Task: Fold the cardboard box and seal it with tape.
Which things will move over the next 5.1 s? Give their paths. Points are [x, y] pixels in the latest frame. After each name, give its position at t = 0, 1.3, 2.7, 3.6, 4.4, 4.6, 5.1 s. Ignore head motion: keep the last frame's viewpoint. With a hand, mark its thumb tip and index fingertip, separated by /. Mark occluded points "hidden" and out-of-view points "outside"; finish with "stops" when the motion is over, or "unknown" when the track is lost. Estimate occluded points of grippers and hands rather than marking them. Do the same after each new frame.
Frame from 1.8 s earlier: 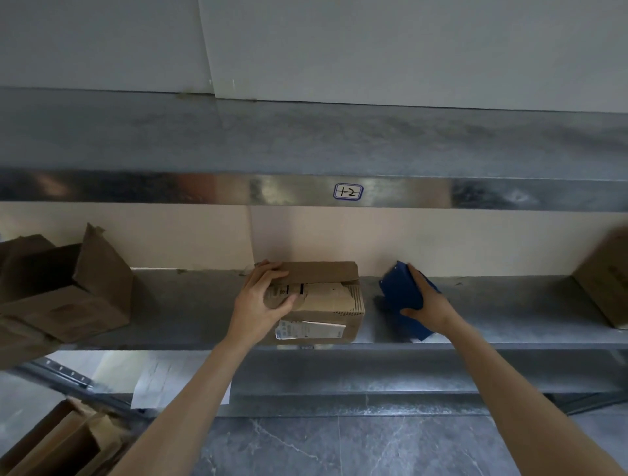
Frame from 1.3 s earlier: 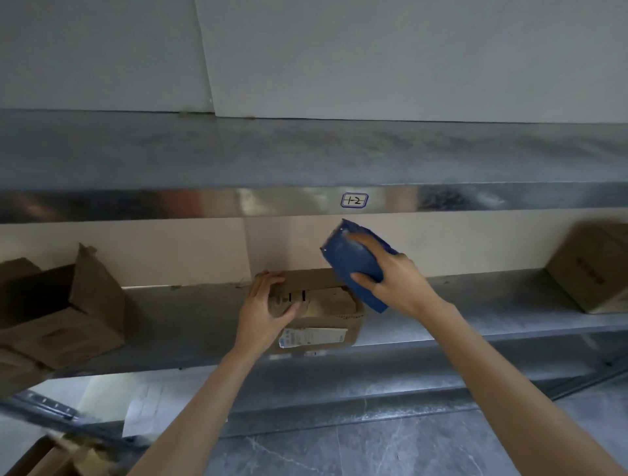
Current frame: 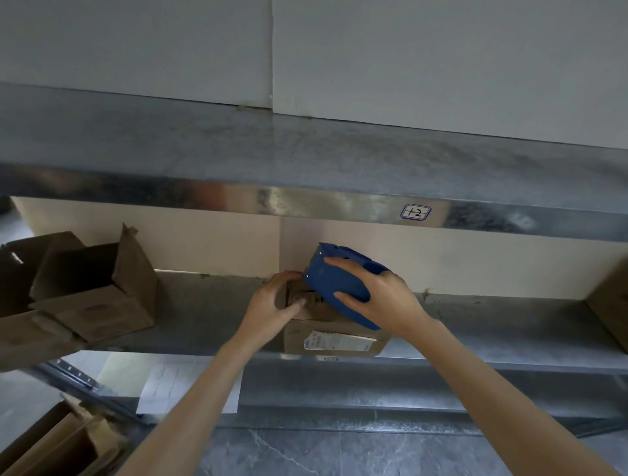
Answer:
blue tape dispenser: [346, 284] [342, 299] [411, 293] stops
left hand: [304, 298]/[305, 276] [290, 274]/[296, 273] [297, 302]/[279, 277] [298, 304]/[278, 284] [273, 296]/[276, 294] [278, 299]/[279, 299] [281, 305]/[270, 290]
right hand: [337, 290]/[330, 254] [337, 314]/[318, 270] [402, 306]/[391, 259] [405, 297]/[388, 270] stops

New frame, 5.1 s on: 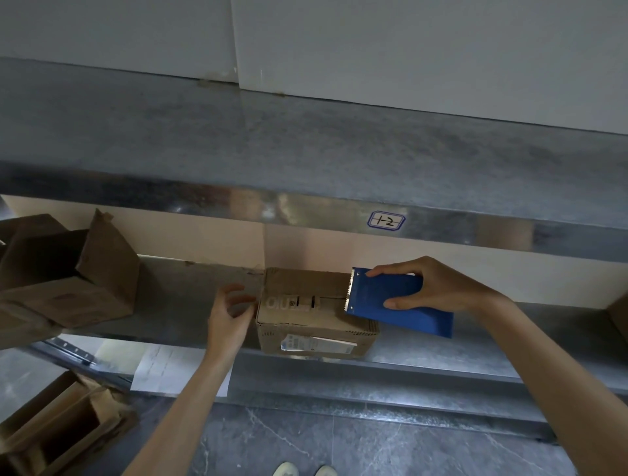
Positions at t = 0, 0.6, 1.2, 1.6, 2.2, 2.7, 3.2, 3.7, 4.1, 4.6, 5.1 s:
blue tape dispenser: [397, 302] [397, 304] [399, 303] [407, 305] [460, 307] [454, 312] [431, 311] [401, 312] [398, 317] [402, 311] [402, 311]
left hand: [259, 302]/[246, 287] [258, 290]/[250, 284] [318, 299]/[306, 272] [333, 327]/[309, 276] [332, 326]/[309, 272] [333, 325]/[311, 273] [336, 325]/[312, 271] [336, 325]/[311, 272] [335, 324]/[311, 272] [322, 323]/[309, 267] [319, 323]/[305, 270]
right hand: [383, 303]/[368, 272] [384, 303]/[368, 272] [386, 301]/[365, 271] [394, 298]/[370, 272] [442, 303]/[416, 272] [433, 310]/[411, 282] [406, 307]/[386, 281] [389, 324]/[380, 282] [384, 328]/[382, 285] [397, 301]/[402, 272] [344, 282]/[344, 260]

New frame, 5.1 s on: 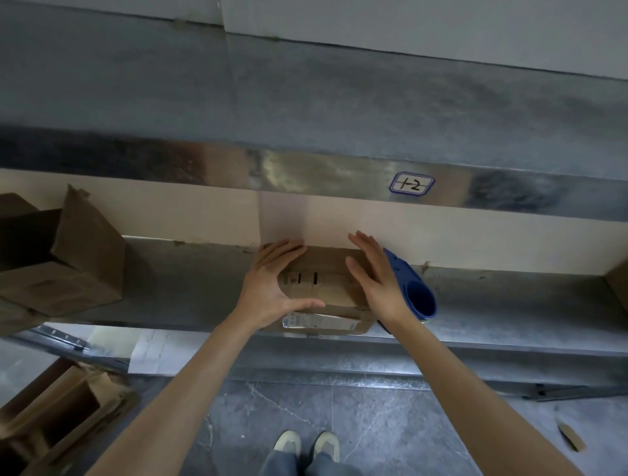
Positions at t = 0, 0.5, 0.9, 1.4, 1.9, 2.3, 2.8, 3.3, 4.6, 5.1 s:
small cardboard box with white label: [322, 290] [321, 284] [319, 286] [325, 287] [318, 282] [314, 281] [312, 283] [303, 280] [342, 306] [337, 306]
left hand: [324, 301]/[306, 247] [315, 297]/[311, 251] [315, 298]/[316, 255] [305, 271]/[299, 244] [322, 297]/[302, 246] [319, 303]/[314, 255] [318, 309]/[311, 252] [291, 284]/[280, 231] [293, 304]/[267, 275] [287, 304]/[265, 275]
right hand: [349, 258]/[348, 235] [337, 283]/[320, 264] [334, 287]/[317, 265] [352, 263]/[349, 241] [334, 283]/[318, 267] [328, 305]/[315, 273] [341, 272]/[342, 247] [350, 283]/[345, 266] [386, 299]/[389, 261] [394, 299]/[390, 252]

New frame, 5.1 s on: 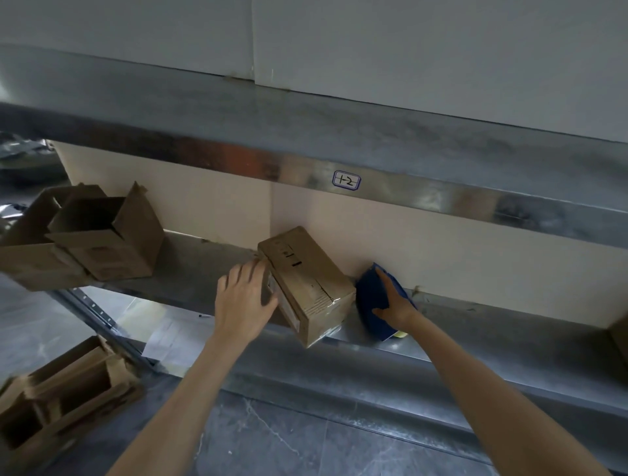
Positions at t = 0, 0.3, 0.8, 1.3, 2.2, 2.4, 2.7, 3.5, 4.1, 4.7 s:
small cardboard box with white label: [306, 286] [303, 288] [301, 298] [285, 293] [297, 310] stops
blue tape dispenser: [383, 301] [390, 294] [377, 277] [342, 333] [350, 347] [354, 348] [360, 344] [395, 360] [414, 342] [410, 329]
left hand: [276, 292]/[262, 266] [269, 289]/[258, 265] [294, 287]/[286, 259] [290, 309]/[299, 271] [295, 316]/[300, 317] [296, 316]/[304, 316] [295, 314]/[304, 315] [291, 330]/[285, 329] [298, 326]/[290, 323] [304, 318]/[307, 296]
right hand: [376, 311]/[378, 268] [380, 294]/[383, 259] [365, 278]/[369, 240] [333, 346]/[312, 306] [340, 358]/[314, 320] [344, 357]/[317, 319] [350, 352]/[325, 314] [388, 367]/[362, 327] [402, 344]/[379, 306] [400, 333]/[378, 295]

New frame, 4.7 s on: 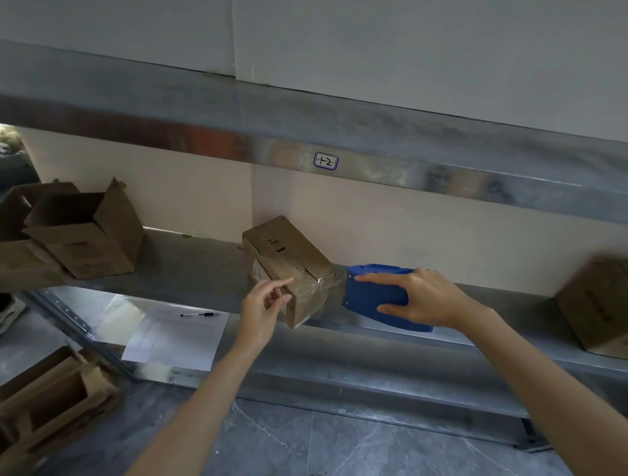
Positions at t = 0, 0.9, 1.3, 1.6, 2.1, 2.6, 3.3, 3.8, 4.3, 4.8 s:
small cardboard box with white label: [289, 270] [286, 257] [285, 253] [286, 251] [284, 250] [264, 255] [277, 251] [283, 250] [276, 249] [271, 247]
blue tape dispenser: [387, 296] [381, 292] [378, 289] [379, 287] [379, 282] [342, 284] [366, 278] [359, 270] [345, 269] [345, 276]
left hand: [290, 298]/[292, 278] [290, 293]/[290, 282] [293, 296]/[289, 282] [293, 294]/[289, 282] [310, 299]/[289, 283] [274, 303]/[259, 272] [277, 300]/[258, 276] stops
right hand: [378, 301]/[357, 269] [374, 297]/[356, 265] [373, 293]/[354, 262] [373, 292]/[354, 261] [371, 286]/[352, 255] [336, 294]/[316, 263] [364, 285]/[343, 259] [348, 276]/[330, 249] [331, 279]/[315, 253] [340, 290]/[336, 253]

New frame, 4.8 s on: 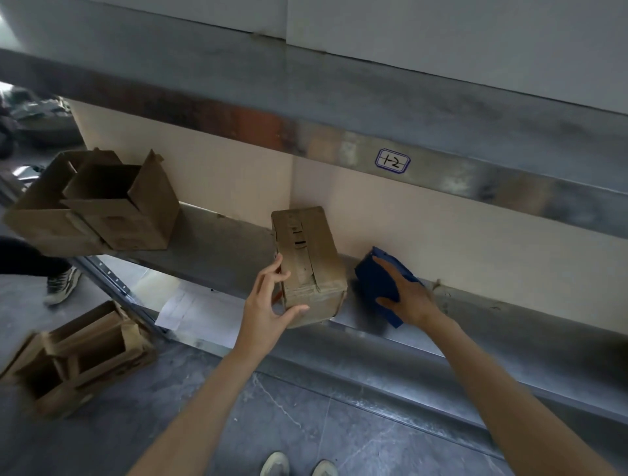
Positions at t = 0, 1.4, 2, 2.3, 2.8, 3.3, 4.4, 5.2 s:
left hand: [307, 307]/[288, 277] [304, 303]/[289, 271] [304, 302]/[288, 271] [306, 303]/[288, 271] [298, 287]/[289, 275] [293, 290]/[288, 274] [285, 291]/[288, 277] [298, 289]/[287, 275]
right hand: [378, 298]/[379, 256] [328, 302]/[325, 258] [328, 298]/[328, 261] [329, 296]/[327, 261] [325, 278]/[328, 263] [337, 275]/[328, 260] [348, 272]/[331, 263] [324, 281]/[328, 264]

